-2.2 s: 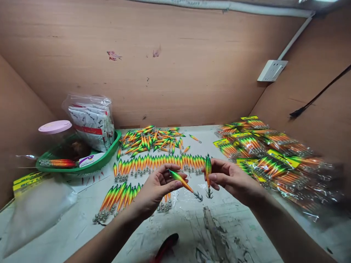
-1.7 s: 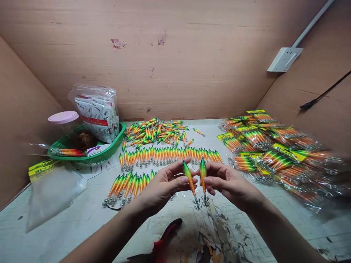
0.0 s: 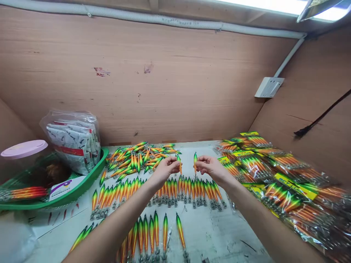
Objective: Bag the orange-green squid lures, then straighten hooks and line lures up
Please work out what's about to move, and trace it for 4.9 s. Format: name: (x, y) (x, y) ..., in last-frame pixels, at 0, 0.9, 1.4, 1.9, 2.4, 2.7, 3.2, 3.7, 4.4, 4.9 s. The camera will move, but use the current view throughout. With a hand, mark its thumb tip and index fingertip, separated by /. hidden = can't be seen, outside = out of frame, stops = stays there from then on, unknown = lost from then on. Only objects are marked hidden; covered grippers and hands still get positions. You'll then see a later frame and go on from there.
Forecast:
orange-green squid lure: (179, 165) (175, 230) (163, 231) (163, 231) (163, 231) hidden hidden hidden hidden hidden
orange-green squid lure: (195, 164) (194, 228) (179, 232) (179, 232) (179, 232) (179, 232) hidden hidden hidden hidden
orange-green squid lure: hidden hidden hidden hidden (186, 176) (191, 215) hidden hidden hidden hidden
orange-green squid lure: hidden hidden hidden hidden (200, 176) (203, 212) (198, 230) (189, 229) stops
left hand: (182, 161)/(181, 163) (176, 225)/(176, 209) (169, 187)/(170, 184) unknown
right hand: (192, 162)/(195, 164) (192, 235)/(196, 230) (180, 195)/(182, 198) (178, 157)/(180, 156) (196, 175)/(199, 174) (205, 218)/(200, 206) (196, 230)/(197, 226) (181, 163)/(181, 163) (172, 151)/(172, 147) (177, 164)/(176, 165)

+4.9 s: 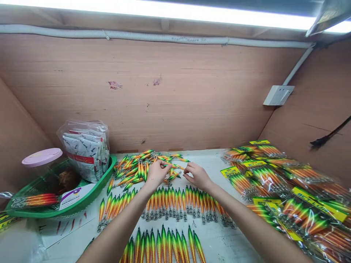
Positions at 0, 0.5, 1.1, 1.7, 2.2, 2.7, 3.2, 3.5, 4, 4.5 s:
orange-green squid lure: (170, 165) (164, 177) (204, 238) (218, 250) (202, 255) hidden hidden hidden hidden hidden
orange-green squid lure: hidden hidden (223, 238) (233, 251) (208, 254) hidden hidden hidden hidden hidden
orange-green squid lure: hidden hidden hidden hidden hidden hidden hidden (174, 142) (174, 192) (204, 232)
orange-green squid lure: hidden hidden hidden hidden hidden hidden (189, 165) (181, 159) (216, 170) (242, 210)
left hand: (172, 164)/(168, 167) (161, 175)/(161, 169) (203, 230)/(202, 204) (218, 240)/(217, 221) (198, 235)/(200, 222) (183, 163)/(182, 162) (190, 158)/(189, 155) (178, 144)/(178, 142) (174, 194)/(171, 187) (207, 235)/(200, 195)
right hand: (185, 174)/(184, 175) (169, 175)/(168, 171) (226, 240)/(218, 223) (223, 251)/(234, 247) (208, 249)/(212, 253) (181, 161)/(182, 158) (189, 163)/(190, 161) (182, 159)/(182, 157) (228, 173)/(228, 172) (262, 218)/(249, 200)

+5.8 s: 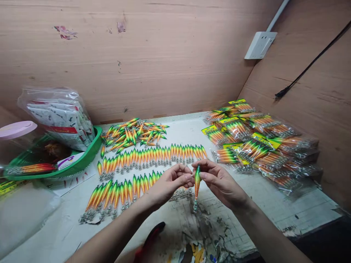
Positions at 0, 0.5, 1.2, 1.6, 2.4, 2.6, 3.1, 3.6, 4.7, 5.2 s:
red-and-black pliers: (147, 245) outside (161, 241) (164, 241) (173, 240) (171, 237) (175, 238) (177, 238) hidden hidden
orange-green squid lure: hidden (104, 207) (112, 233) (118, 242) (124, 241) (122, 240) (124, 238) (127, 238) hidden hidden
orange-green squid lure: (197, 183) (184, 180) (184, 180) (184, 180) (184, 180) (184, 180) (184, 180) (184, 180) hidden hidden
left hand: (194, 176)/(191, 177) (100, 214)/(97, 212) (107, 241)/(119, 218) (118, 249)/(129, 227) (122, 250)/(132, 227) (121, 249)/(130, 227) (123, 252)/(122, 230) (125, 248)/(134, 223) (190, 175)/(195, 179) (151, 135)/(149, 136)
right hand: (200, 175)/(195, 167) outside (165, 247)/(166, 256) (167, 251)/(168, 258) (172, 251)/(171, 257) (171, 251)/(170, 259) (173, 249)/(168, 254) (171, 251)/(173, 259) unknown

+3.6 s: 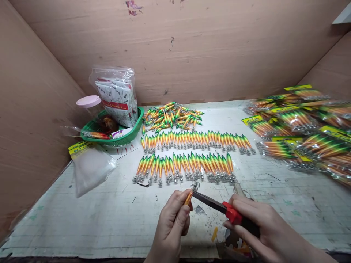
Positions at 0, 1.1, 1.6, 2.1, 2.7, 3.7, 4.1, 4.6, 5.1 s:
red-and-black pliers: (231, 213) hidden hidden hidden hidden (191, 203) stops
orange-green squid lure: hidden hidden hidden hidden (180, 103) (224, 168) (239, 165) hidden hidden
orange-green squid lure: hidden hidden hidden (203, 100) (256, 85) hidden hidden (273, 167) (268, 168)
left hand: (188, 206)/(193, 189) (234, 161)/(240, 166) (190, 118)/(187, 119) (186, 112)/(186, 113) (188, 104)/(186, 105) (228, 164)/(223, 153) (249, 160)/(237, 152) (248, 157)/(245, 152) (173, 143)/(174, 140)

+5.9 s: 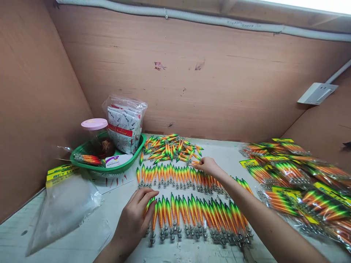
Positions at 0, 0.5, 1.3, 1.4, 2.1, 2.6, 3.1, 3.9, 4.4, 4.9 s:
bunch of orange-green squid lures: (196, 163) (195, 162) (202, 152) (205, 157) (223, 220) (214, 227) (207, 227) (207, 225) (204, 226) (196, 223)
left hand: (154, 201)/(160, 196) (177, 199)/(181, 199) (183, 173)/(180, 162) (190, 169)/(186, 156) (219, 221)/(214, 214) (200, 225)/(204, 218) (209, 238)/(202, 231) (208, 239)/(208, 231) (208, 239)/(209, 230) (205, 233)/(198, 225)
right hand: (194, 168)/(196, 167) (194, 163)/(194, 160) (197, 153)/(202, 156) (202, 161)/(206, 163) (240, 229)/(225, 227) (224, 241)/(213, 235) (212, 242)/(210, 236) (216, 236)/(217, 232) (215, 227)/(211, 229) outside

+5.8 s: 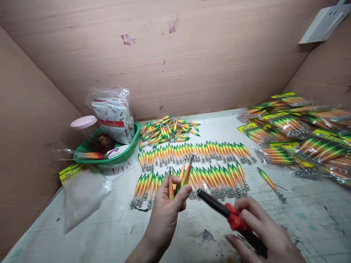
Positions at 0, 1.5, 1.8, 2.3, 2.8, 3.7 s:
red-and-black pliers: (235, 218) (252, 204) (251, 205) (250, 204) (245, 202) (241, 204)
bunch of orange-green squid lures: (180, 183) (195, 192) (200, 198) (194, 192) (193, 192) (191, 186)
left hand: (188, 185)/(179, 187) (204, 199)/(196, 201) (209, 203)/(200, 206) (205, 199)/(193, 198) (205, 197)/(192, 197) (197, 189)/(192, 191)
right hand: (236, 229)/(240, 232) (251, 216)/(255, 225) (250, 215)/(252, 225) (249, 215)/(251, 224) (245, 214)/(247, 222) (240, 215)/(242, 223)

